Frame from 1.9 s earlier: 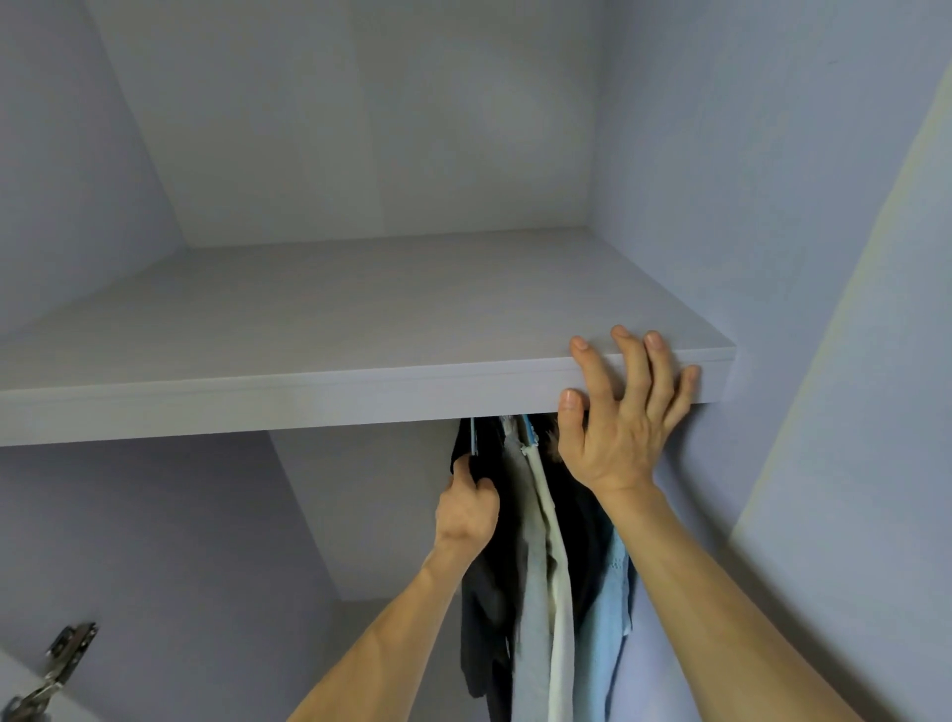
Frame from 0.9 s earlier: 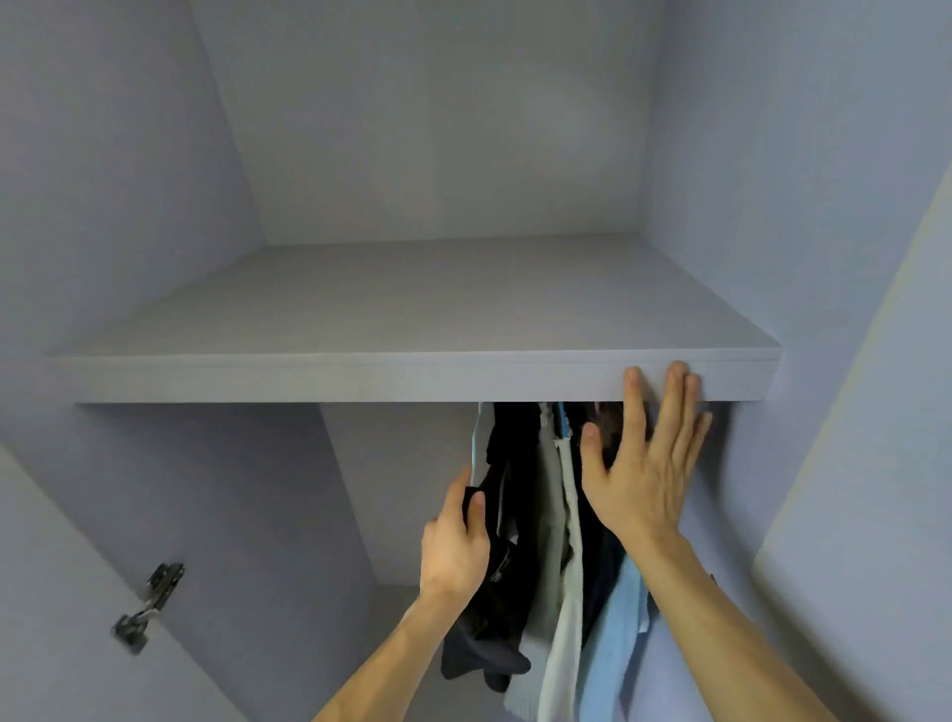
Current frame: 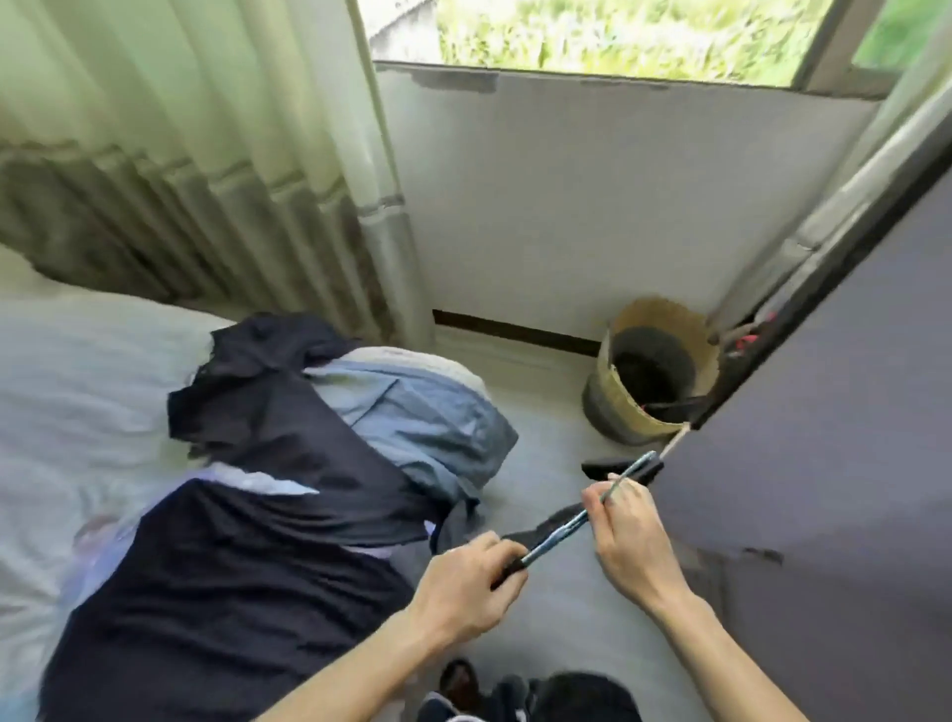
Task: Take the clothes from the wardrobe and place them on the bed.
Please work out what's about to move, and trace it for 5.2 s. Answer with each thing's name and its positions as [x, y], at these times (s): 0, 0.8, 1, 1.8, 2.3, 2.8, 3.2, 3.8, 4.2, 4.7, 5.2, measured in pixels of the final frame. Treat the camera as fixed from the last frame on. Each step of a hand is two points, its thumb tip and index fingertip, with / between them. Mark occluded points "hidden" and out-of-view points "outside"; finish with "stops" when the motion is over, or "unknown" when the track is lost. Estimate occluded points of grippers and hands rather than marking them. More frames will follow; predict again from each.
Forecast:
black butterfly T-shirt on a light blue hanger: [547, 536] [283, 652] [245, 654] [144, 617] [189, 628] [216, 626] [206, 616] stops
left hand: [528, 569]/[525, 548] [192, 615]/[199, 622] [84, 624]/[96, 618] outside [30, 582]/[41, 588] [73, 587]/[75, 584] [140, 549]/[133, 540] [488, 322]/[490, 297] outside outside unknown
right hand: [588, 488]/[583, 509] [209, 554]/[235, 527] [244, 493]/[254, 471] [180, 511]/[178, 461] [224, 555]/[198, 518] [227, 550]/[215, 525] [214, 484]/[219, 482] [584, 337]/[584, 311] outside unknown

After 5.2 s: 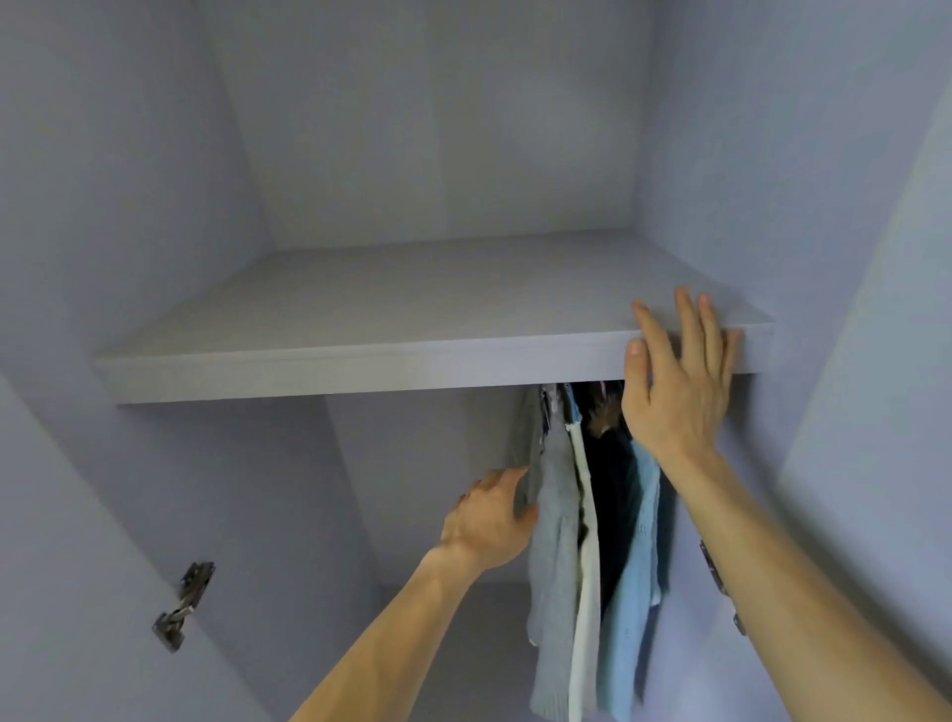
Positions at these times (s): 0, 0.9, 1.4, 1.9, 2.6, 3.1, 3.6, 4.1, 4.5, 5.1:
grey knit sweater on a pink hanger: [553, 558] [513, 579] [508, 572] [522, 556] outside outside hidden hidden hidden hidden
left hand: [535, 499]/[525, 459] [527, 457]/[519, 431] [530, 431]/[536, 418] [514, 415]/[500, 401] outside unknown
right hand: [644, 340]/[647, 302] [637, 342]/[642, 307] [637, 341]/[640, 309] [637, 341]/[639, 311] [372, 631]/[376, 664] outside unknown

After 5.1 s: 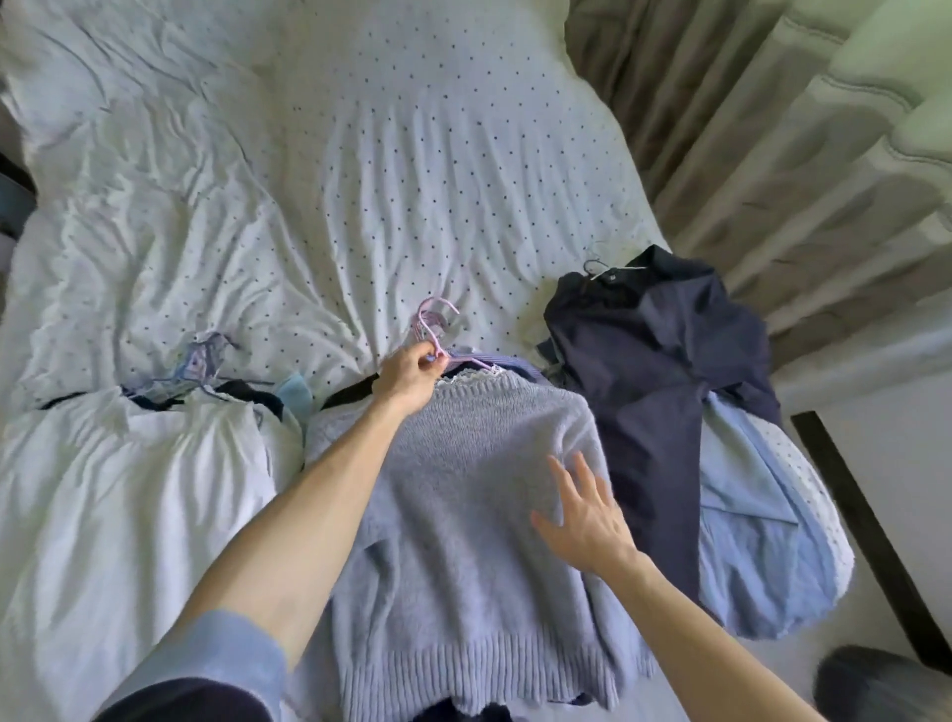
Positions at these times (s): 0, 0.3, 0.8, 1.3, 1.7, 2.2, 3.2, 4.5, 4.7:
grey knit sweater on a pink hanger: [469, 536] [452, 458] [462, 466] [728, 660] stops
left hand: [447, 352]/[442, 356] [435, 325]/[430, 327] [438, 350]/[431, 350] [543, 411]/[543, 388] outside unknown
right hand: [533, 510]/[557, 450] [518, 497]/[531, 447] [507, 503]/[516, 454] [653, 513]/[649, 484] outside unknown

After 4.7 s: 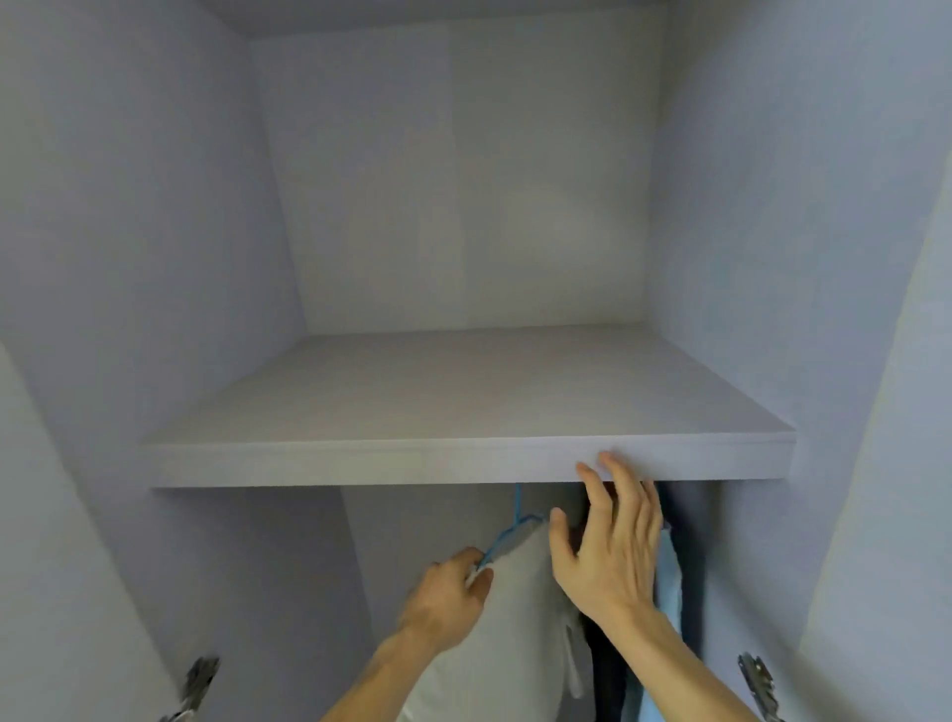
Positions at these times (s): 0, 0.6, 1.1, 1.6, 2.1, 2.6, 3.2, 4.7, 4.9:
white long-sleeved top on a blue hanger: [506, 640] outside hidden hidden hidden hidden hidden hidden hidden
left hand: [485, 565]/[487, 564] outside unknown
right hand: [561, 507]/[586, 461] [105, 696]/[173, 693] unknown

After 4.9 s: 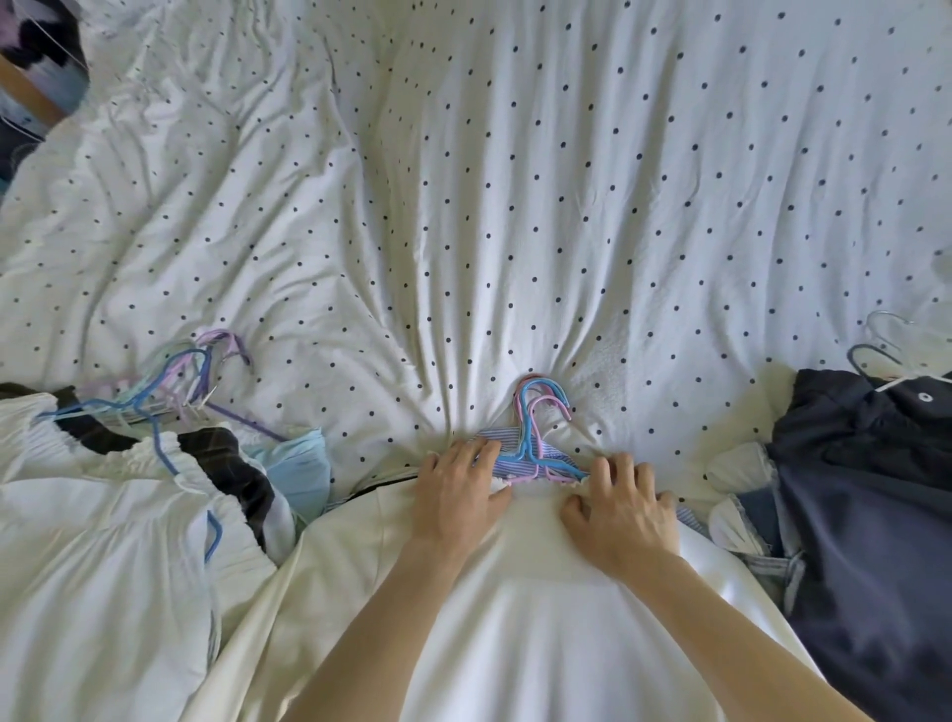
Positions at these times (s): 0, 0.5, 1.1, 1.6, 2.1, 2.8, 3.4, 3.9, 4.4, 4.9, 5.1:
white long-sleeved top on a blue hanger: [528, 618] [533, 614] [525, 615] [526, 641] stops
left hand: [501, 501]/[490, 456] [508, 496]/[492, 457] [500, 456]/[489, 440] [588, 485]/[574, 412] unknown
right hand: [576, 494]/[597, 484] [576, 505]/[601, 498] [578, 480]/[587, 455] [824, 535]/[793, 531] unknown

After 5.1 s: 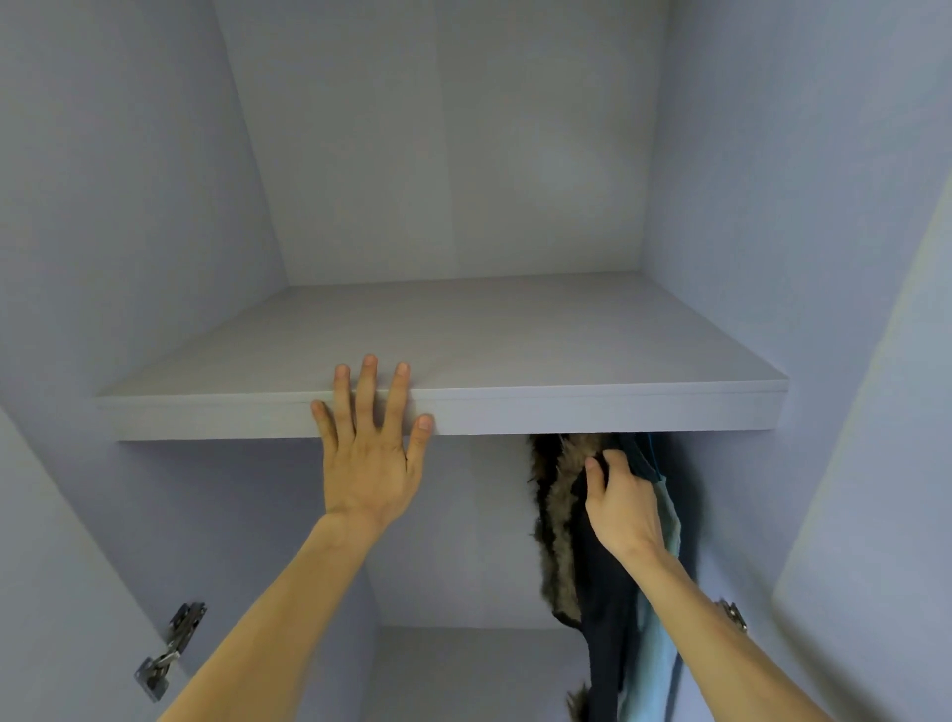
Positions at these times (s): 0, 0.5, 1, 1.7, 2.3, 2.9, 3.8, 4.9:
black fur-collared top on a pink hanger: [595, 581] [487, 695] outside hidden hidden hidden hidden hidden
left hand: [421, 421]/[393, 366] [388, 571]/[367, 529] outside unknown
right hand: [596, 462]/[599, 466] [477, 637]/[480, 641] outside unknown

